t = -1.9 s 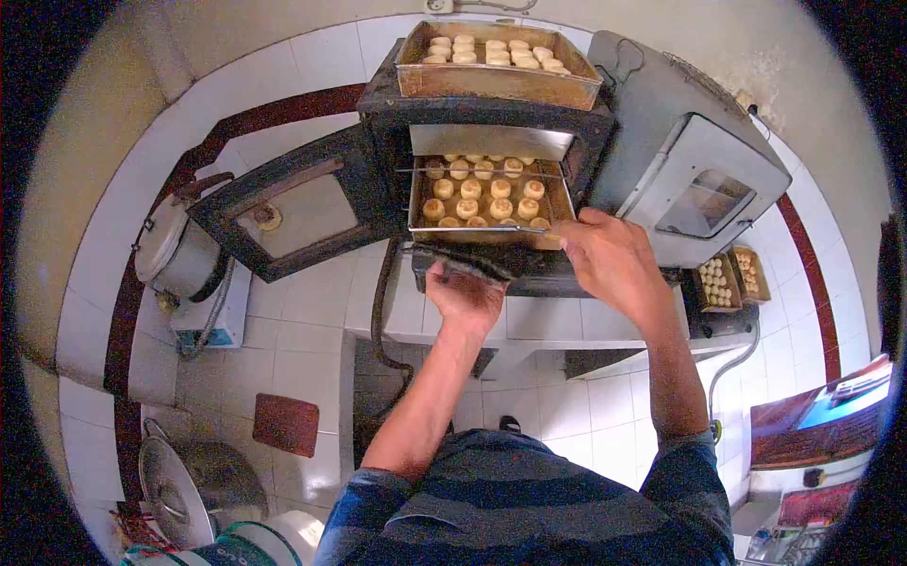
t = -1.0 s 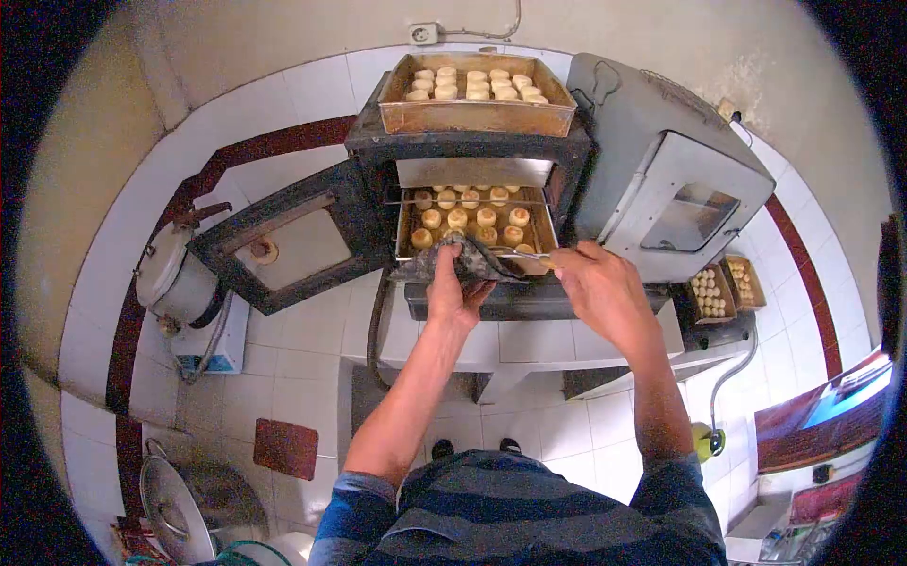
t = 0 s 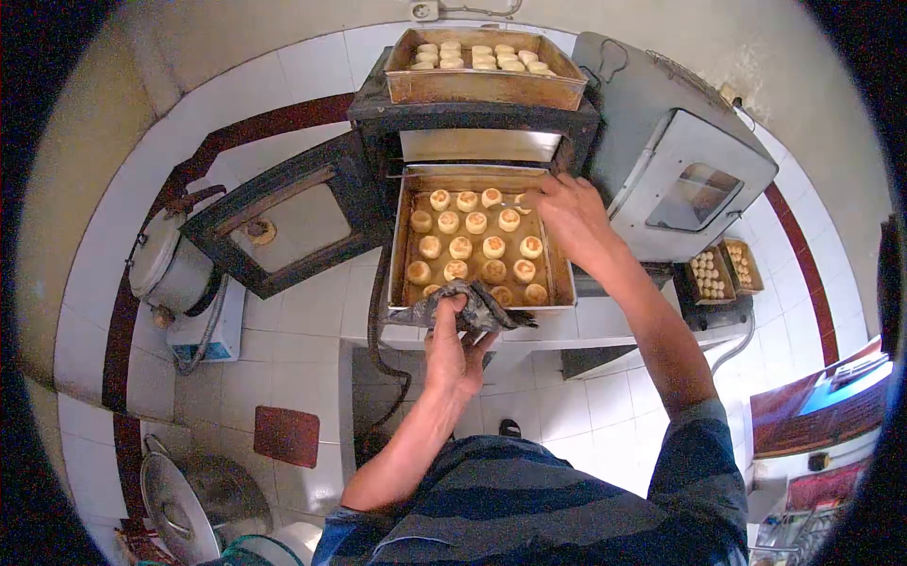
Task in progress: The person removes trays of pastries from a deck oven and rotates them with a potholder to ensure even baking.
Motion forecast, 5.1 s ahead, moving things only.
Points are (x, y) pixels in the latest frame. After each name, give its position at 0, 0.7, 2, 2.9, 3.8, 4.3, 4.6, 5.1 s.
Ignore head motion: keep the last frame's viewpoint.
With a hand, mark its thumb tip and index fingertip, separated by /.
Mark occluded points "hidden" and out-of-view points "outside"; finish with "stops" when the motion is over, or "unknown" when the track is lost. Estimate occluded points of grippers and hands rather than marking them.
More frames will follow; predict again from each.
square metal tray of spaced browned pastries: (479, 238) (472, 242) (472, 238) (463, 235) stops
small metal spatula with wooden handle: (522, 204) (521, 205) (508, 207) (492, 242) (489, 275) (506, 273) (503, 277) (492, 270)
left hand: (459, 297)/(465, 295) (451, 301)/(461, 300) (447, 296)/(457, 294) (436, 317)/(451, 296) stops
right hand: (550, 207)/(531, 195) (532, 204)/(539, 207) (543, 217)/(529, 203) (545, 247)/(526, 235) (537, 281)/(525, 272) (528, 279)/(526, 272) (529, 285)/(521, 271) (536, 274)/(535, 266)

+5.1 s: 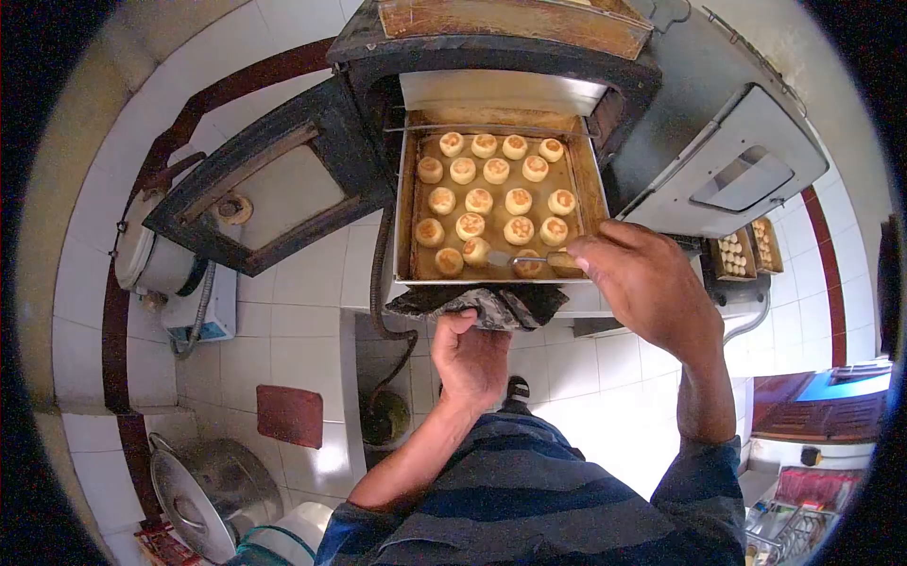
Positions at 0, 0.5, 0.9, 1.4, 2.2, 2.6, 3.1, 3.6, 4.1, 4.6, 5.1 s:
square metal tray of spaced browned pastries: (497, 200) (508, 200) (519, 203) (519, 200) (498, 200) (500, 200) (508, 199) (504, 220) (504, 235) (514, 223) (506, 193)
dark cloth potholder: (479, 306) (491, 304) (510, 303) (501, 303) (486, 301) (487, 300) (486, 289) (457, 324) (409, 311) (403, 262) (411, 254)
small metal spatula with wooden handle: (536, 259) (534, 247) (549, 240) (574, 242) (509, 210) (544, 238) (659, 242) (634, 307) (606, 339) (572, 341) (541, 297)
left hand: (464, 313)/(475, 277) (466, 309)/(478, 271) (476, 304)/(479, 258) (473, 304)/(478, 261) (476, 302)/(484, 272) (474, 295)/(486, 269) (483, 265)/(484, 252) (445, 291)/(454, 268) (408, 272)/(426, 252) (411, 215)/(432, 208) (400, 194)/(433, 201)
right hand: (590, 269)/(589, 258) (589, 247)/(580, 236) (592, 230)/(587, 228) (623, 245)/(612, 238) (564, 225)/(538, 203) (596, 260)/(575, 238) (694, 285)/(691, 259) (653, 326)/(650, 309) (629, 359)/(627, 342) (604, 369)/(603, 351) (580, 336)/(579, 316)

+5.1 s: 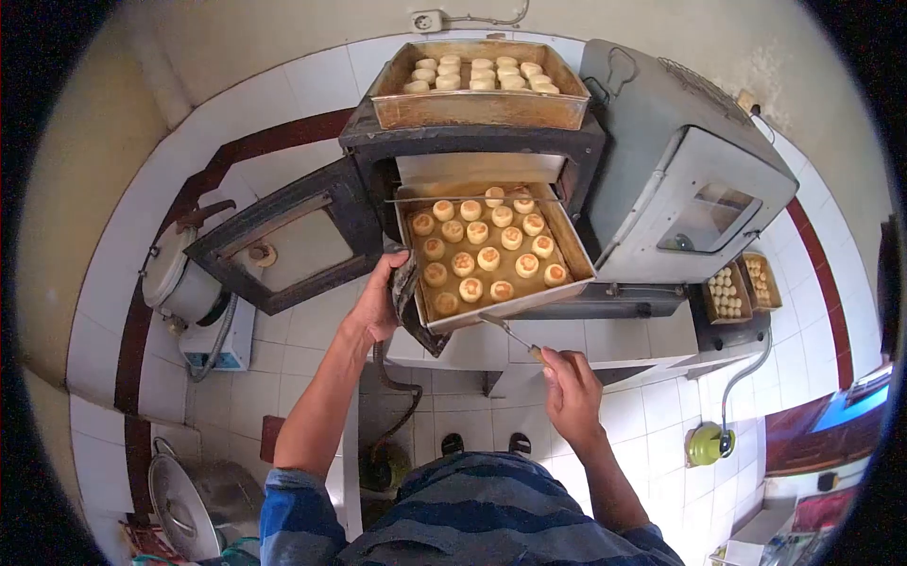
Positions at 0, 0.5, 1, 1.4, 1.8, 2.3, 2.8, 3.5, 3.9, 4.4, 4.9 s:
square metal tray of spaced browned pastries: (489, 253) (478, 229) (482, 227) (482, 225) (471, 251) (474, 274) (498, 268) (493, 235) (485, 218) (483, 202) (483, 202)
dark cloth potholder: (411, 301) (445, 305) (463, 268) (468, 266) (452, 310) (418, 335) (414, 297) (424, 319) (338, 352) (249, 337) (245, 327)
small metal spatula with wooden handle: (516, 337) (499, 287) (570, 313) (606, 322) (608, 337) (568, 355) (555, 360) (522, 301) (522, 260) (522, 242) (559, 250)
black oven door with window: (285, 238) (285, 238) (285, 238) (285, 238) (285, 238) (285, 238) (285, 238) (285, 238) (285, 238) (285, 238) (297, 253)
left hand: (403, 252)/(431, 260) (383, 300)/(423, 276) (468, 256)/(480, 256) (467, 242)/(477, 245) (442, 285)/(452, 282) (405, 298)/(426, 284) (421, 257)/(441, 258) (393, 285)/(423, 286) (307, 353)/(328, 336) (224, 339)/(232, 327) (222, 329)/(236, 317)
right hand: (551, 370)/(548, 352) (529, 320)/(524, 297) (591, 344)/(590, 323) (621, 350)/(621, 333) (616, 352)/(616, 335) (587, 375)/(586, 359) (580, 383)/(579, 368) (549, 334)/(547, 313) (547, 295)/(546, 273) (538, 268)/(537, 247) (576, 284)/(578, 264)

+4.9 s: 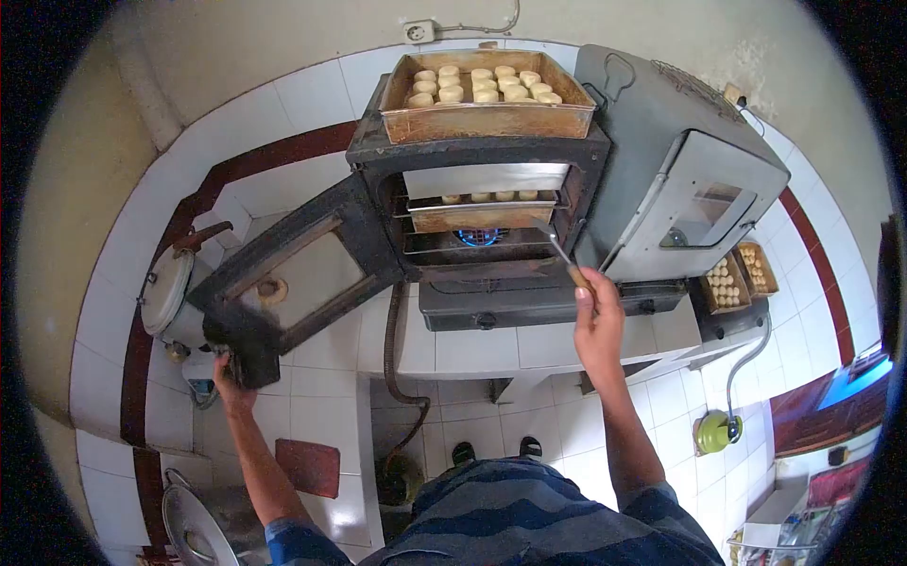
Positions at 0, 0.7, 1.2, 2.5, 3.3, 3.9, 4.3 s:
dark cloth potholder: (245, 351) (429, 389) (427, 400) (468, 425) (567, 398) (656, 408) (653, 433)
small metal spatula with wooden handle: (564, 258) (637, 289) (594, 264) (589, 241) (748, 281) (757, 255) (744, 280)
black oven door with window: (295, 273) (442, 286) (485, 228) (485, 215) stops
left hand: (223, 354)/(235, 341) (382, 421)/(400, 390) (363, 408)/(398, 384) (431, 445)/(449, 422) (535, 401)/(561, 384) (632, 422)/(647, 403) (630, 446)/(644, 426)
right hand: (582, 289)/(583, 270) (631, 328)/(630, 311) (567, 286)/(567, 289) (596, 270)/(597, 256) (742, 306)/(745, 297) (756, 279)/(756, 268) (747, 301)/(745, 290)

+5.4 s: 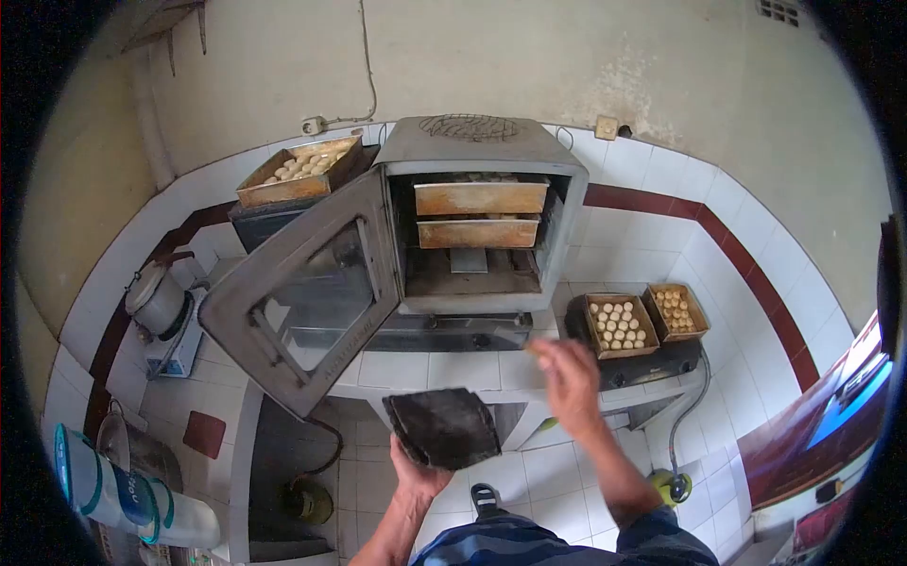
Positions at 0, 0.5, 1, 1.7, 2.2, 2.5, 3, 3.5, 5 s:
dark cloth potholder: (442, 427) (474, 291) (475, 257) (465, 212) (462, 215) (467, 229) (439, 328) (399, 492) (230, 346)
small metal spatula with wooden handle: (520, 342) (540, 186) (529, 178) (537, 194) (542, 195) (573, 190) (596, 245) (533, 414) (479, 462)
square metal tray of clustered browned pastries: (480, 197) (482, 194) (481, 193) (485, 198) (483, 200) (481, 209) (459, 269) (420, 434) (225, 313)
left hand: (397, 425)/(436, 408) (434, 286)/(466, 266) (439, 250)/(465, 231) (460, 209)/(474, 205) (466, 190)/(475, 201) (467, 205)/(472, 213) (429, 308)/(439, 305) (394, 483)/(406, 474) (220, 339)/(231, 337)
right hand: (545, 360)/(542, 344) (572, 206)/(562, 187) (555, 183)/(548, 174) (572, 197)/(566, 187) (575, 202)/(570, 193) (611, 203)/(607, 192) (633, 261)/(633, 248) (557, 426)/(559, 409) (488, 473)/(489, 473)

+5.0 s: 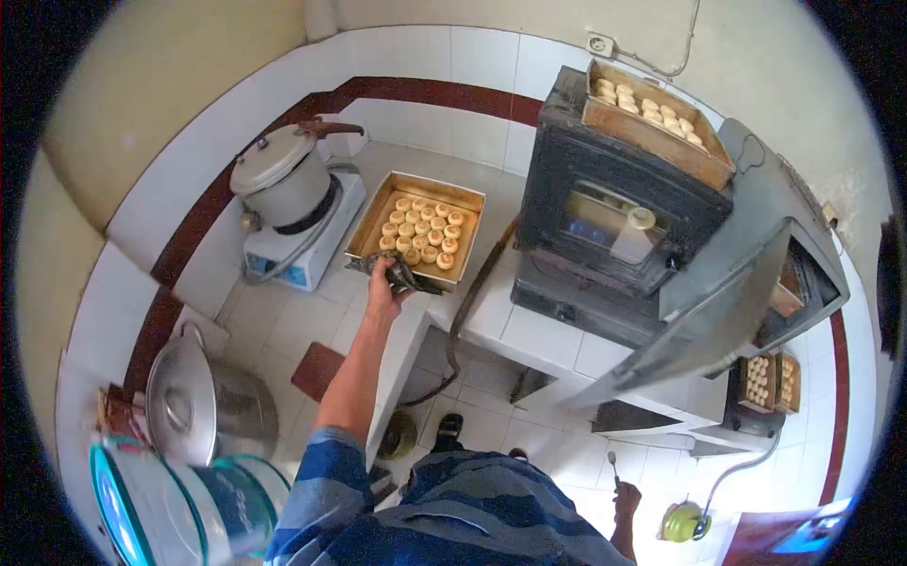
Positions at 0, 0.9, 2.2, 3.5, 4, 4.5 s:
dark cloth potholder: (398, 272) (424, 234) (395, 258) (714, 396) (765, 329) (765, 309)
small metal spatula with wooden handle: (615, 471) (611, 488) (620, 466) (805, 326) (811, 289) (810, 296)
square metal tray of clustered browned pastries: (418, 231) (441, 202) (451, 231) stops
square metal tray of clustered browned pastries: (787, 290) (787, 290) (787, 290) (787, 290) (803, 275) (806, 281)
left hand: (389, 259)/(399, 258) (421, 217)/(427, 220) (373, 263)/(382, 250) (695, 396)/(712, 385) (754, 324)/(764, 311) (761, 299)/(764, 285)
right hand: (620, 484)/(619, 483) (613, 498)/(613, 501) (623, 475)/(624, 478) (810, 345)/(813, 335) (814, 300)/(814, 290) (818, 305)/(817, 298)

